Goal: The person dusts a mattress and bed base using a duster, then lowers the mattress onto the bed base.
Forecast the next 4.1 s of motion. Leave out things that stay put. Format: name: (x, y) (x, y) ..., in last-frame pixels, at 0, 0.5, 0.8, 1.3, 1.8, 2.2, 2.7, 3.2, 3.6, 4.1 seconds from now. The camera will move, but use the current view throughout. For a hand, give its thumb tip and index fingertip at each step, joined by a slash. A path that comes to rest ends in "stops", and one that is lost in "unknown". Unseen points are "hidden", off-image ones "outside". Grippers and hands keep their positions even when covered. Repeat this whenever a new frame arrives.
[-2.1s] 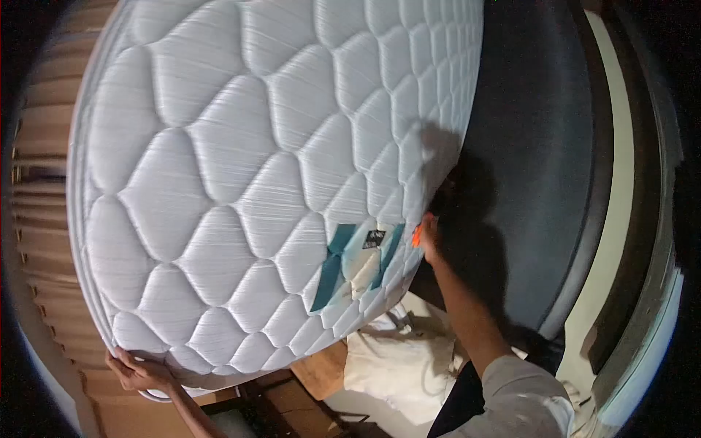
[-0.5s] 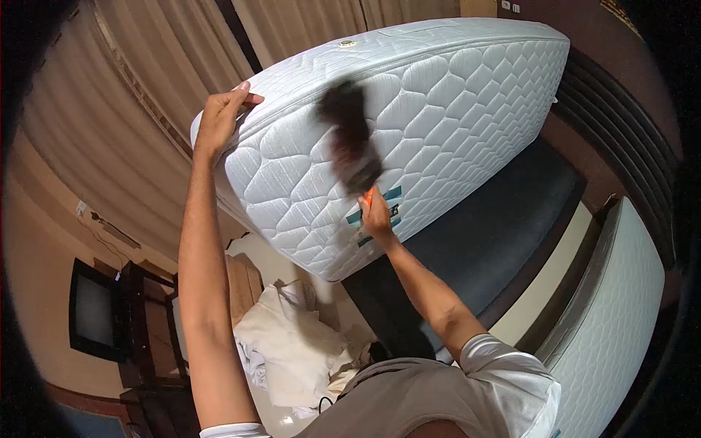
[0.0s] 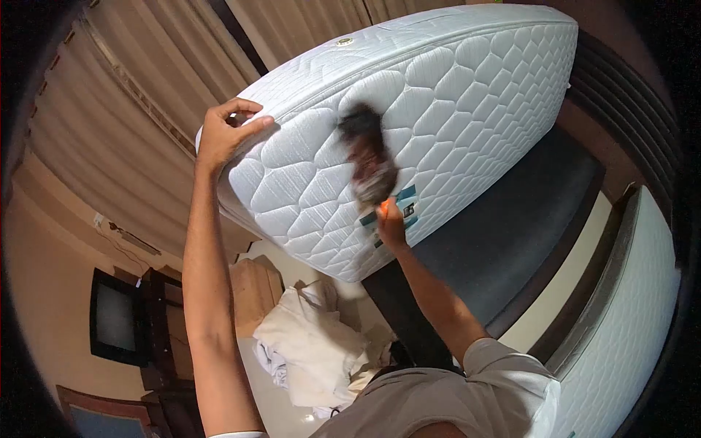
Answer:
feather duster with orange handle: (371, 166) (365, 183) (349, 213) (375, 203) (387, 209) (411, 222) (412, 240) (393, 260) (319, 245) (372, 167)
white quilted mattress: (407, 131) (417, 133) (424, 137) (411, 145) (412, 156) (392, 159) (355, 160) (348, 164) (368, 155) (401, 119)
left hand: (269, 119)/(262, 113) (276, 127)/(264, 112) (277, 126)/(267, 112) (275, 126)/(268, 111) (268, 120)/(267, 109) (252, 113)/(250, 107) (208, 100)/(197, 91) (200, 98)/(183, 90) (207, 110)/(210, 102) (216, 82)/(263, 99)
right hand: (375, 209)/(382, 204) (389, 216)/(394, 210) (395, 224)/(394, 219) (394, 228)/(400, 220) (391, 237)/(398, 231) (388, 249)/(394, 243) (383, 259)/(391, 254) (375, 262)/(374, 265) (361, 257)/(363, 251) (371, 214)/(375, 208)

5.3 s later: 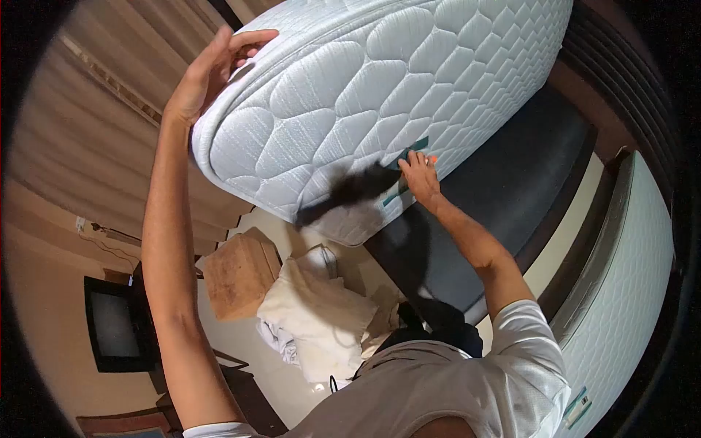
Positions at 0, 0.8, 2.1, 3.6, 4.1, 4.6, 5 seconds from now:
feather duster with orange handle: (359, 187) (353, 221) (394, 265) (385, 273) (399, 274) (419, 291) (437, 309)
white quilted mattress: (400, 93) (382, 117) (348, 160) hidden (362, 213) (372, 233) (357, 165)
left hand: (231, 40)/(272, 36) (250, 67)/(244, 28) (223, 86)/(190, 74) unknown
right hand: (407, 170)/(405, 164) (312, 255)/(319, 254) (416, 294)/(418, 290) (398, 300)/(401, 293) (394, 305)/(398, 300) (408, 321)/(411, 317) (418, 339)/(416, 338)

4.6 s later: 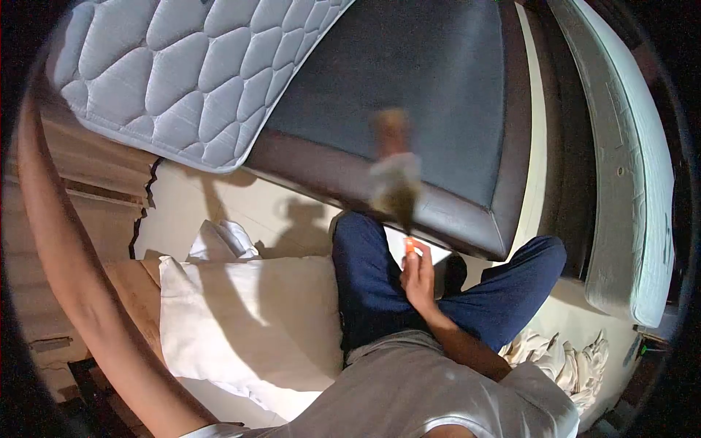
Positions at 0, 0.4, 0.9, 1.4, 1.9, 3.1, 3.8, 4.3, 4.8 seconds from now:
feather duster with orange handle: (396, 183) (449, 203) (458, 199) (431, 200) (503, 192) (487, 120) (373, 75) (404, 69) (489, 109)
white quilted mattress: (192, 60) (191, 55) (195, 53) (200, 46) hidden (190, 49) (205, 32) (204, 30) (208, 16)
right hand: (412, 255)/(411, 244) (450, 279)/(444, 278) (463, 275)/(456, 276) (460, 271)/(456, 271) (495, 261)/(487, 263) (490, 180)/(493, 179) (399, 126)/(407, 122) (415, 118)/(425, 117) (505, 164)/(509, 166)

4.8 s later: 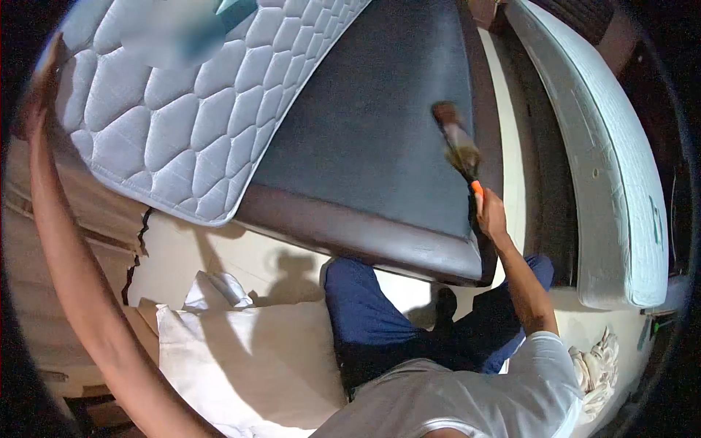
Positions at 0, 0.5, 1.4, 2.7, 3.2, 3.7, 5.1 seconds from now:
feather duster with orange handle: (458, 145) (498, 166) (424, 140) (358, 98) (395, 108) (410, 126) (477, 136)
white quilted mattress: (197, 77) (207, 66) (209, 63) (210, 58) (204, 49) (215, 44) (245, 19)
right hand: (478, 194)/(482, 195) (513, 217)/(516, 223) (470, 175)/(477, 178) (395, 130)/(403, 128) (440, 134)/(445, 131) (464, 140)/(468, 136) (517, 164)/(515, 164)

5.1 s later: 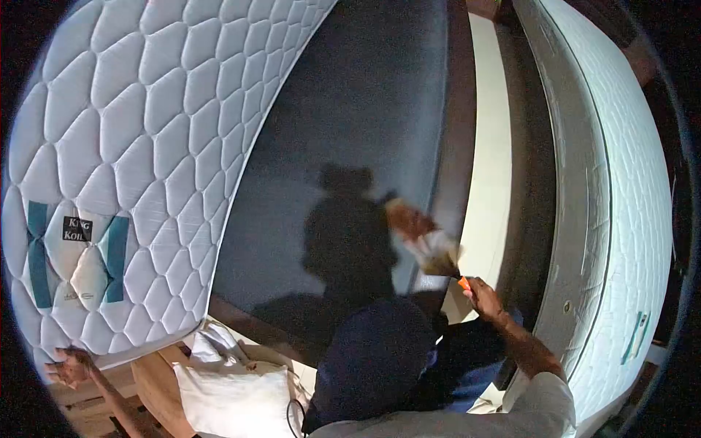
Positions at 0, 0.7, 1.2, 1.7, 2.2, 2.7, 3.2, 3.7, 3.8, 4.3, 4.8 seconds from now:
feather duster with orange handle: (429, 243) (453, 200) (430, 204) (391, 197) (337, 185) (282, 192) (284, 162) (385, 126) (305, 155) (363, 170) (308, 147)
white quilted mattress: (148, 148) (147, 142) (147, 138) (125, 167) (122, 173) (122, 161) (124, 158) (128, 149) (127, 148) (127, 134) (120, 128)
right hand: (465, 291)/(468, 283) (478, 262)/(484, 257) (464, 262)/(470, 256) (439, 242)/(445, 233) (383, 232)/(389, 224) (326, 222)/(329, 212) (327, 184)/(329, 171) (364, 180)/(375, 166) (360, 196)/(365, 179) (411, 209)/(419, 193) (343, 193)/(348, 185)

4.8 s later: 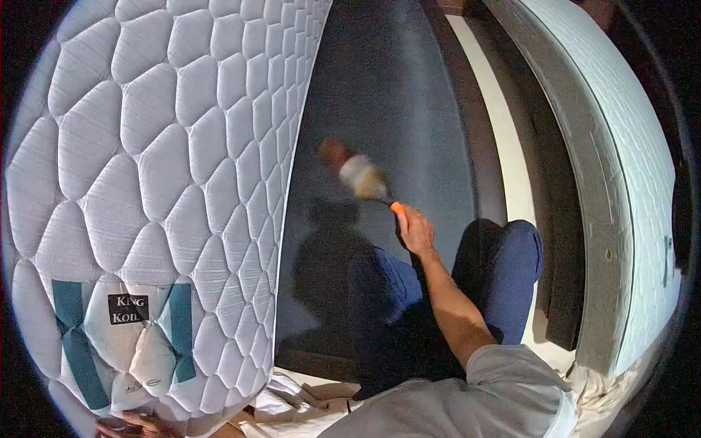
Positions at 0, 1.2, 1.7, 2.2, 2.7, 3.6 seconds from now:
feather duster with orange handle: (357, 175) (348, 148) (356, 133) (370, 127) (408, 119) (462, 127)
white quilted mattress: (159, 181) (172, 175) (166, 157) (166, 154) stops
left hand: (126, 420)/(98, 427) (112, 408)/(90, 417) (113, 412)/(91, 419) (112, 412)/(90, 419) (111, 411)/(90, 417) (106, 409)/(89, 420)
right hand: (403, 212)/(403, 204) (389, 179)/(383, 170) (380, 174)/(376, 167) (388, 175)/(388, 170) (421, 167)/(421, 164) (487, 168)/(485, 168)

